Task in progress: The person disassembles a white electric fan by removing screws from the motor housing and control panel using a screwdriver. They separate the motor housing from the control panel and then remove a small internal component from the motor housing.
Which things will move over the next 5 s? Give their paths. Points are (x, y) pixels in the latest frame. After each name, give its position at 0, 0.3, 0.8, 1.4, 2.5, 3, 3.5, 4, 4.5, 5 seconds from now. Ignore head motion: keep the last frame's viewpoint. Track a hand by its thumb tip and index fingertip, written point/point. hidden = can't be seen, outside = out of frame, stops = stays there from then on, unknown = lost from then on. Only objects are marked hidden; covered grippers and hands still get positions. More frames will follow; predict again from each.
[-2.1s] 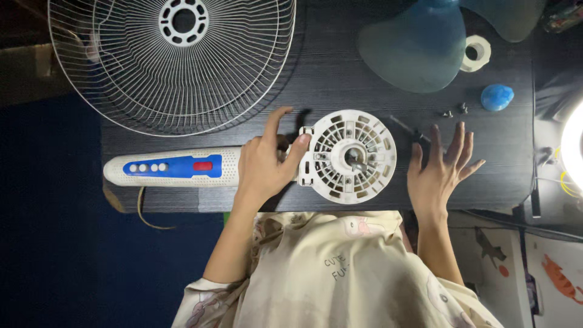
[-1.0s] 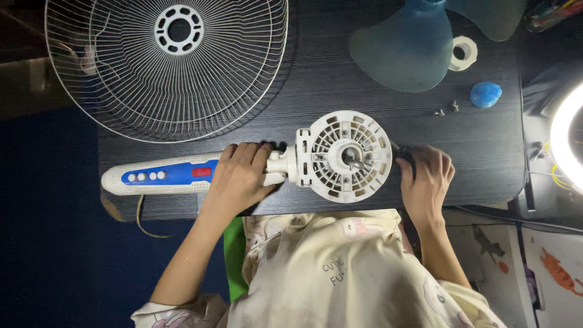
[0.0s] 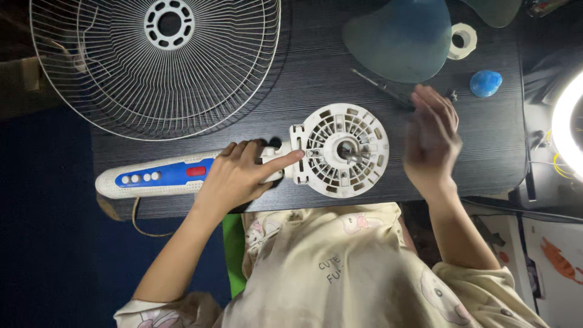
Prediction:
white fan motor housing with control panel: (286, 159) (286, 163) (286, 164) (282, 175) (282, 186) (281, 186) (286, 188) (288, 189) (285, 187) (282, 185)
left hand: (271, 181)/(301, 152) (270, 183)/(302, 157) (272, 181)/(302, 157) (261, 190)/(307, 177) (272, 200)/(303, 180) (272, 203)/(304, 181) (294, 209)/(311, 157) (314, 235)/(308, 160) (312, 219)/(310, 163) (308, 216)/(308, 160)
right hand: (405, 122)/(409, 97) (386, 150)/(354, 158) (323, 158)/(350, 183) (360, 169)/(369, 175) (365, 180)/(375, 210) (358, 182)/(366, 214) (343, 178)/(344, 168) (367, 180)/(380, 207) (369, 185)/(379, 211) (366, 179)/(379, 206)

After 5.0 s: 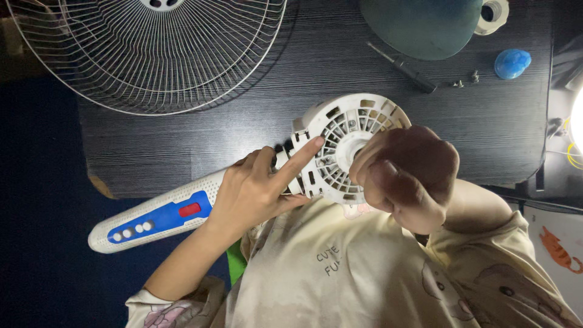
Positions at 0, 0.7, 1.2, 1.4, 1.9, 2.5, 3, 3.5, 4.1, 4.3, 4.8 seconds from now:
white fan motor housing with control panel: (288, 171) (283, 165) (284, 162) (279, 160) (289, 178) (287, 182) (288, 181) (288, 182) (297, 180) (301, 177) (326, 172)
left hand: (312, 202)/(316, 142) (307, 197)/(307, 138) (306, 190)/(311, 135) (304, 189)/(301, 127) (309, 215)/(315, 139) (353, 229)/(338, 132) (353, 230)/(341, 134) (353, 233)/(342, 136) (391, 84)/(400, 11) (476, 86)/(487, 74) (463, 69)/(461, 78)
right hand: (389, 173)/(399, 202) (367, 163)/(377, 193) (372, 161)/(367, 179) (358, 161)/(354, 169) (348, 169)/(358, 194) (339, 181)/(340, 196) (340, 181)/(354, 200) (340, 182)/(352, 202) (333, 179)/(366, 210) (335, 180)/(366, 210) (338, 185)/(379, 206)

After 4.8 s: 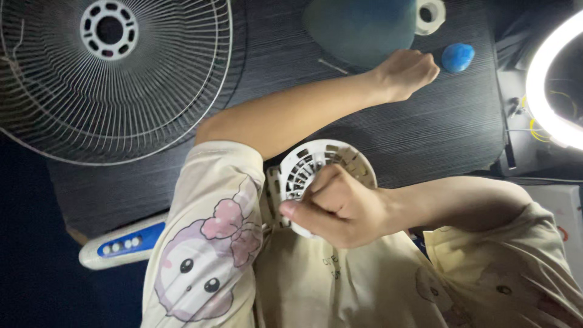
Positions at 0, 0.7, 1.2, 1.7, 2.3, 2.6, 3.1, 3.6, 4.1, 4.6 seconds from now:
white fan motor housing with control panel: (278, 200) (253, 209) (257, 207) (257, 205) (257, 204) (257, 203) (259, 202) (258, 207) stops
left hand: (411, 70)/(411, 80) (287, 253)/(289, 245) (312, 248)/(318, 232) (314, 230)/(319, 218) (329, 238)/(324, 219) (329, 246)/(314, 221) (308, 235)/(316, 212) (328, 241)/(321, 211) (333, 245)/(319, 213) (317, 228)/(326, 208)
right hand: (289, 211)/(334, 224) (308, 195)/(337, 223) (308, 199)/(336, 227) (303, 205)/(331, 231) (300, 202)/(326, 227) (300, 203)/(328, 227) (299, 200)/(324, 223) (295, 192)/(322, 222) (294, 187)/(326, 219) (298, 187)/(325, 217)

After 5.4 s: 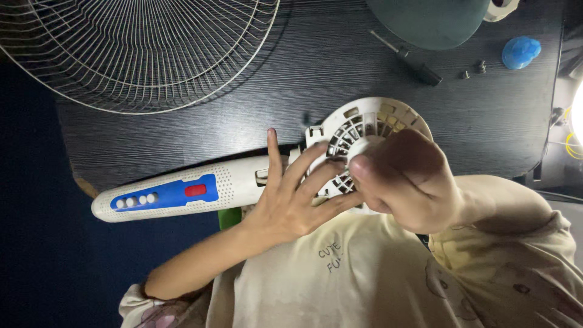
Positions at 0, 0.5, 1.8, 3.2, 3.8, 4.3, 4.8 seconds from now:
left hand: (348, 205)/(364, 190) (343, 202)/(367, 195) (346, 217)/(347, 201) (343, 224)/(346, 209) (346, 219)/(350, 204) (361, 221)/(364, 212) (354, 208)/(358, 192)

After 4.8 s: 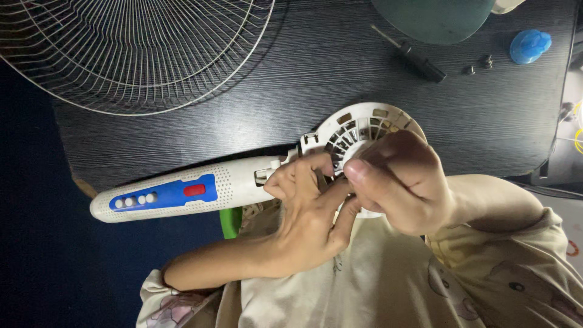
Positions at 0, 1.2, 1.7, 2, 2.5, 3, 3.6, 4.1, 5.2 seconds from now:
white fan motor housing with control panel: (293, 169) (292, 168) (294, 167) (292, 164) (306, 166) (340, 173) (349, 169) (356, 165) (365, 135)
left hand: (355, 208)/(358, 192) (349, 187)/(335, 158) (357, 172)/(352, 97) (359, 166)/(360, 100) (358, 148)/(357, 102) (361, 141)/(367, 119) (361, 133)/(365, 123) (382, 140)/(388, 124) (365, 194)/(369, 180)
right hand: (359, 166)/(381, 201) (362, 161)/(383, 201) (362, 152)/(377, 189) (362, 161)/(369, 186) (367, 154)/(339, 151) (359, 129)/(384, 165) (411, 126)/(374, 161) (459, 138)/(461, 101) (389, 168)/(461, 123)

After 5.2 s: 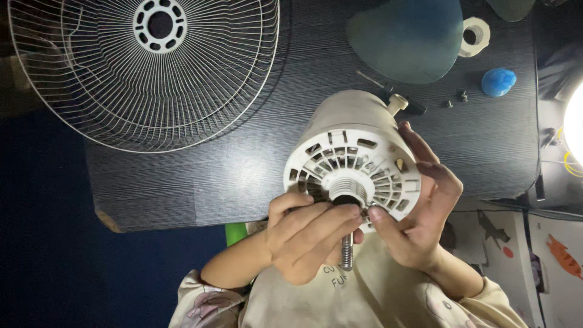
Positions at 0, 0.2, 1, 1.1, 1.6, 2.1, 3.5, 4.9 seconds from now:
white fan motor housing with control panel: (346, 173) (348, 172) (332, 183) (332, 184) (333, 184) (340, 173) (343, 161) (342, 158)
small metal screw: (368, 209) (370, 205) (352, 183) (352, 181) hidden hidden hidden hidden
left hand: (350, 226)/(350, 212) (352, 222)/(352, 208) (327, 186)/(339, 172) (328, 181)/(338, 169) (335, 169)/(342, 160) (351, 157)/(356, 147) (355, 137)/(358, 126) (356, 141)/(356, 127)
right hand: (373, 203)/(424, 161) (378, 203)/(423, 158) (355, 194)/(384, 158) (362, 189)/(361, 173) (389, 195)/(383, 186) (383, 173)/(374, 166) (374, 162)/(379, 149) (374, 157)/(386, 153)

